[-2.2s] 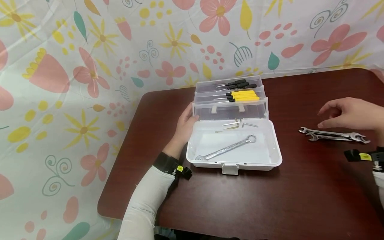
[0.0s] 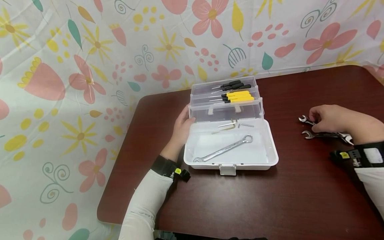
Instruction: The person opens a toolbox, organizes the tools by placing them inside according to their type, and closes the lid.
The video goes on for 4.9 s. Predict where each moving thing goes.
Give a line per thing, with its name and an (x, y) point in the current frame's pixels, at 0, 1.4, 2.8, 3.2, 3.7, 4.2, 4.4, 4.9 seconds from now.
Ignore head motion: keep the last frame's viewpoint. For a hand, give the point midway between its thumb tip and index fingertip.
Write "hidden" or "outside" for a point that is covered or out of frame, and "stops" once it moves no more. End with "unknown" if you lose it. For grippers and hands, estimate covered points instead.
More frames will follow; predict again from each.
small silver open-end wrench: (326, 129) (321, 126) (323, 125) (322, 123) (319, 123) (317, 125) (316, 125) (314, 126)
right hand: (319, 125) (311, 119) (312, 118) (312, 115) (309, 115) (308, 117) (307, 118) (305, 120)

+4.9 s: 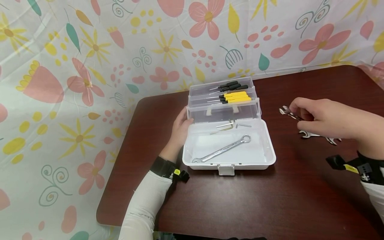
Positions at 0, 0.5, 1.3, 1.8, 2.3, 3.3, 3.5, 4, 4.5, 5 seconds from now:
small silver open-end wrench: (310, 125) (303, 130) (234, 134) (209, 151) (211, 158) (213, 157) (212, 157) (213, 157) stops
right hand: (301, 119) (295, 124) (233, 136) (206, 153) (209, 158) (210, 159) (210, 159) (211, 159) (213, 159) (222, 158)

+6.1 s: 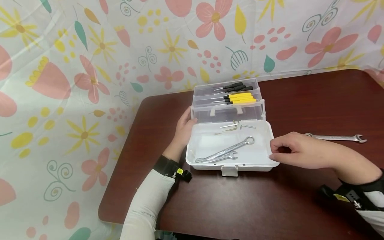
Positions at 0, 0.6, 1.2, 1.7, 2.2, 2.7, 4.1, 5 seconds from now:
larger silver open-end wrench: (336, 138) (336, 138) (336, 138) (336, 138) (335, 137) (336, 136) (332, 133) (330, 131)
right hand: (282, 157) (303, 132) (311, 126) (314, 119) (325, 136) (328, 135) (325, 131) (324, 130)

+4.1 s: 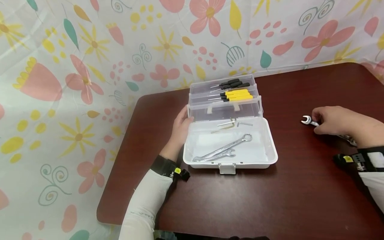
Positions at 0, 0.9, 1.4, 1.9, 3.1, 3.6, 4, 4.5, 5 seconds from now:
larger silver open-end wrench: (331, 131) (329, 130) (329, 128) (322, 127) (231, 136) (226, 147) (228, 152) (225, 153) (223, 155)
right hand: (322, 126) (321, 125) (318, 122) (312, 122) (230, 136) (224, 150) (227, 155) (224, 156) (222, 158)

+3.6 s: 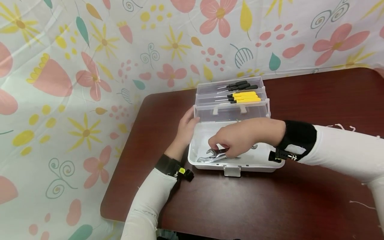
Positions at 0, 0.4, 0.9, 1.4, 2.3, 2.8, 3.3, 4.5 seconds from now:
larger silver open-end wrench: (232, 149) (235, 154) (231, 156) (229, 157) (228, 157) (228, 157) (234, 157) (234, 157)
right hand: (230, 152) (233, 157) (230, 158) (227, 160) (228, 158) (228, 158) (226, 160) (275, 90)

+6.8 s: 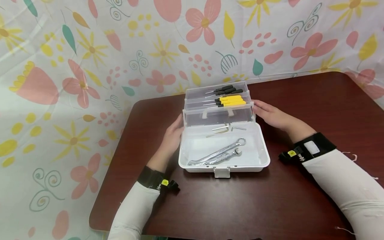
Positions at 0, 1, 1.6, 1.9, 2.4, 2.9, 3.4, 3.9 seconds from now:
left hand: (190, 120) (190, 141) stops
right hand: (255, 104) (253, 103) (254, 101) (254, 98) (255, 92) (259, 86) (264, 82) (266, 85)

